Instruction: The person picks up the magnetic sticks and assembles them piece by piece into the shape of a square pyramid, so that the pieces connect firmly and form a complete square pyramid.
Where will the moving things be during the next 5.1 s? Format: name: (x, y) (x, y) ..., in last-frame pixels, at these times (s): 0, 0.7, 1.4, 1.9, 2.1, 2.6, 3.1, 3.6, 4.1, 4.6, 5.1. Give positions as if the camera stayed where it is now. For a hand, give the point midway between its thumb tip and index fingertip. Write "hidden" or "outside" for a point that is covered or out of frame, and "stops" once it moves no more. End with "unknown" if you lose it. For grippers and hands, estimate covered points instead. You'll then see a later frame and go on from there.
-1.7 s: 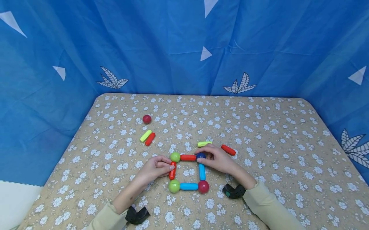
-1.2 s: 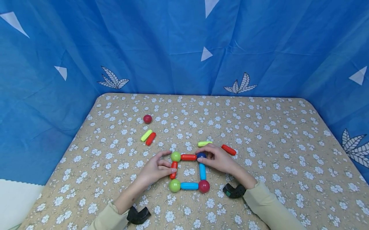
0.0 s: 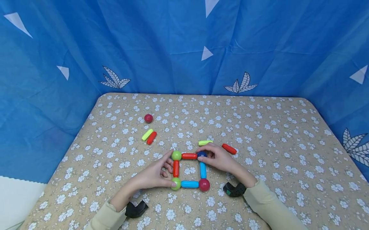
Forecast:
square frame of magnetic sticks and balls: (189, 171) (190, 170) (190, 170) (190, 168) (190, 166) (189, 161) (189, 158) stops
left hand: (174, 167) (174, 168) (174, 167) (175, 165) (174, 162) (175, 157) (175, 155) (175, 154) (146, 131) (145, 133) (145, 135)
right hand: (197, 157) (197, 156) (202, 171) (203, 169) (203, 167) (202, 162) (202, 159) unknown

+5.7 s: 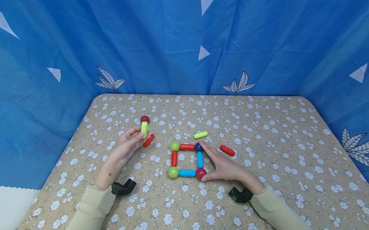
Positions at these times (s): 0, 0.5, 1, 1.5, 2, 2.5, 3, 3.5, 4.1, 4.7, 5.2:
yellow-green magnetic stick: (144, 130) (166, 148) (172, 160) (173, 163) (173, 163) (173, 163) (179, 172) (197, 172) stops
left hand: (143, 132) (165, 152) (172, 164) (173, 167) (171, 165) (174, 146) (166, 160) (171, 177) (172, 176) (157, 151) (149, 138)

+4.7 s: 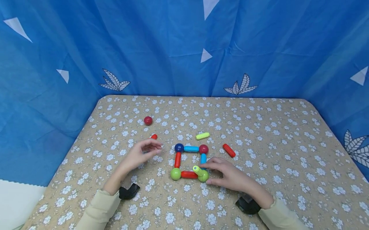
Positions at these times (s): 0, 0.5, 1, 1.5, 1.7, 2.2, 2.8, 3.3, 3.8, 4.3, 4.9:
red magnetic stick: (153, 137) (153, 137) (151, 140) (153, 145) (157, 145) (169, 150) (165, 148) (166, 147) (164, 147) (166, 145) (170, 147)
left hand: (160, 150) (152, 138) (153, 140) (156, 143) (160, 145) (170, 150) (164, 145) (166, 147) (167, 148) (166, 147) (170, 148)

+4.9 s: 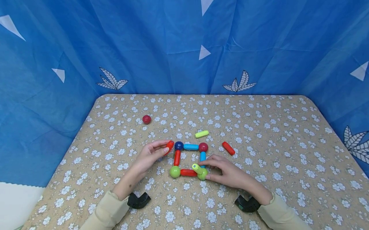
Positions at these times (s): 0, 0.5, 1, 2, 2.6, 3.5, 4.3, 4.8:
yellow-green magnetic stick: (197, 169) (197, 169) (197, 169) (197, 169) (197, 167) (196, 166) (195, 163) (200, 150)
red magnetic stick: (169, 146) (173, 153) (178, 158) (178, 159) (178, 159) (176, 159) (175, 165) (189, 167)
left hand: (169, 147) (175, 152) (179, 158) (180, 159) (180, 160) (174, 150) (172, 152) (171, 162)
right hand: (201, 172) (201, 172) (201, 172) (198, 173) (198, 172) (197, 177) (199, 168) (206, 153)

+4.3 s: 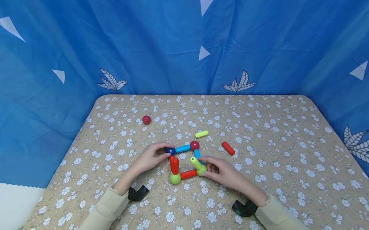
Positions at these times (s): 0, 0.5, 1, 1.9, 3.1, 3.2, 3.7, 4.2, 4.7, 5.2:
square frame of magnetic sticks and balls: (186, 162) (189, 158) (191, 157) stops
yellow-green magnetic stick: (195, 163) (200, 150) (201, 145) stops
red magnetic stick: (175, 165) (189, 167) (197, 164) stops
left hand: (172, 152) (171, 162) (177, 168) (178, 167) (149, 115) (149, 115) (171, 109) (200, 125) (200, 130) (196, 131)
right hand: (199, 168) (206, 153) (205, 146) (203, 168) stops

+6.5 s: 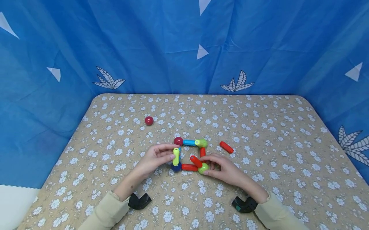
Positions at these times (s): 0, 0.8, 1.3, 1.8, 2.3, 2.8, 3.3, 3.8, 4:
yellow-green magnetic stick: (199, 142) (199, 142) (199, 142) (196, 141) (184, 138) (182, 141) stops
red magnetic stick: (197, 162) (197, 162) (197, 162) (197, 160) (199, 149) (201, 145) (200, 146) (200, 142) (200, 142)
yellow-green magnetic stick: (176, 157) (178, 157) (178, 158) (178, 159) (188, 163) (198, 161) (197, 162) (199, 158) (199, 157)
left hand: (176, 153) (178, 156) (173, 151) (176, 144) (168, 158) (174, 165) (177, 141) stops
right hand: (201, 168) (200, 168) (200, 168) (202, 163) (204, 150) (207, 145) (200, 169) (202, 164) (206, 159)

